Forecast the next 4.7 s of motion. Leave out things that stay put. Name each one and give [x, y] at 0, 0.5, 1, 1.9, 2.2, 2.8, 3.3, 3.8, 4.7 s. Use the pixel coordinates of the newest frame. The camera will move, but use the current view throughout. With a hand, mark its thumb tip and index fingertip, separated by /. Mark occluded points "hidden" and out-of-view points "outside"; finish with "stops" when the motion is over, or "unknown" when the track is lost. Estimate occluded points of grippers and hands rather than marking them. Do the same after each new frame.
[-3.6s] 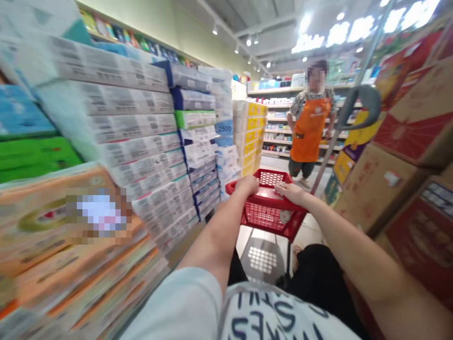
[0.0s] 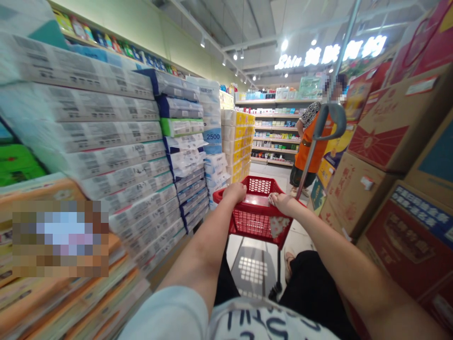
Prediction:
patterned cleaning cloth: [278, 221] [278, 223] [278, 224] [283, 209] [288, 231] [280, 212] [278, 209] [282, 209] [282, 221]
left hand: [245, 186]/[243, 191] [245, 186]/[242, 191] [244, 186]/[242, 191] [245, 185]/[243, 191] [243, 186]/[241, 191] [244, 185]/[241, 191] [243, 184]/[241, 190] [245, 185]/[244, 190] [267, 192]/[261, 197]
right hand: [273, 204]/[273, 200] [275, 203]/[274, 201] [272, 203]/[274, 202] [281, 203]/[284, 206] [274, 205]/[277, 207] [279, 206]/[281, 207] [279, 207]/[278, 205] [284, 208]/[283, 206] [280, 202]/[280, 205]

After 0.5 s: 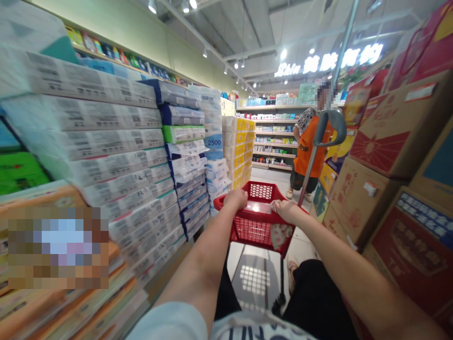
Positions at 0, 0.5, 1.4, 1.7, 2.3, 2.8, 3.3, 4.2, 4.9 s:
patterned cleaning cloth: [280, 230] [280, 231] [285, 216] [290, 238] [281, 219] [280, 216] [284, 216] [284, 227] [279, 220]
left hand: [246, 191]/[243, 196] [245, 191]/[243, 197] [246, 191]/[244, 196] [244, 191]/[242, 197] [245, 191]/[242, 196] [244, 190]/[242, 196] [246, 190]/[244, 196] [268, 198]/[262, 202] [268, 198]/[263, 201]
right hand: [277, 210]/[275, 207] [274, 209]/[275, 208] [283, 209]/[286, 212] [276, 211]/[278, 213] [280, 212]/[283, 214] [280, 214]/[280, 211] [286, 214]/[285, 212] [281, 208]/[282, 211] [277, 210]/[279, 213]

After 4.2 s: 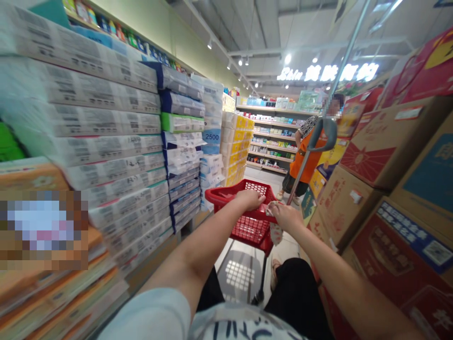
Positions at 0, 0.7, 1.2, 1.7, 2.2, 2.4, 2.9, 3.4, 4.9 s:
patterned cleaning cloth: [275, 226] [271, 219] [270, 215] [269, 212] [269, 219] [268, 215] [265, 214] [267, 216] [261, 211]
right hand: [274, 207]/[274, 210] [269, 209]/[271, 212] [273, 211]/[273, 213] [277, 212]/[271, 203] [274, 212]/[271, 211] [273, 214]/[271, 211] [270, 216]/[269, 210] [270, 212]/[270, 211] [262, 208]/[262, 203]

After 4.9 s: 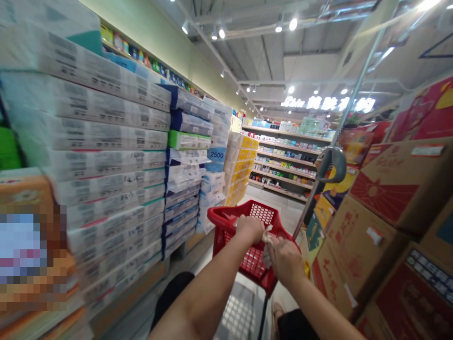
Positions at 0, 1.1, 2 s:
patterned cleaning cloth: [268, 248] [275, 263] [274, 251]
right hand: [270, 244]/[269, 238] [268, 239]/[270, 239] [271, 232]/[274, 235]

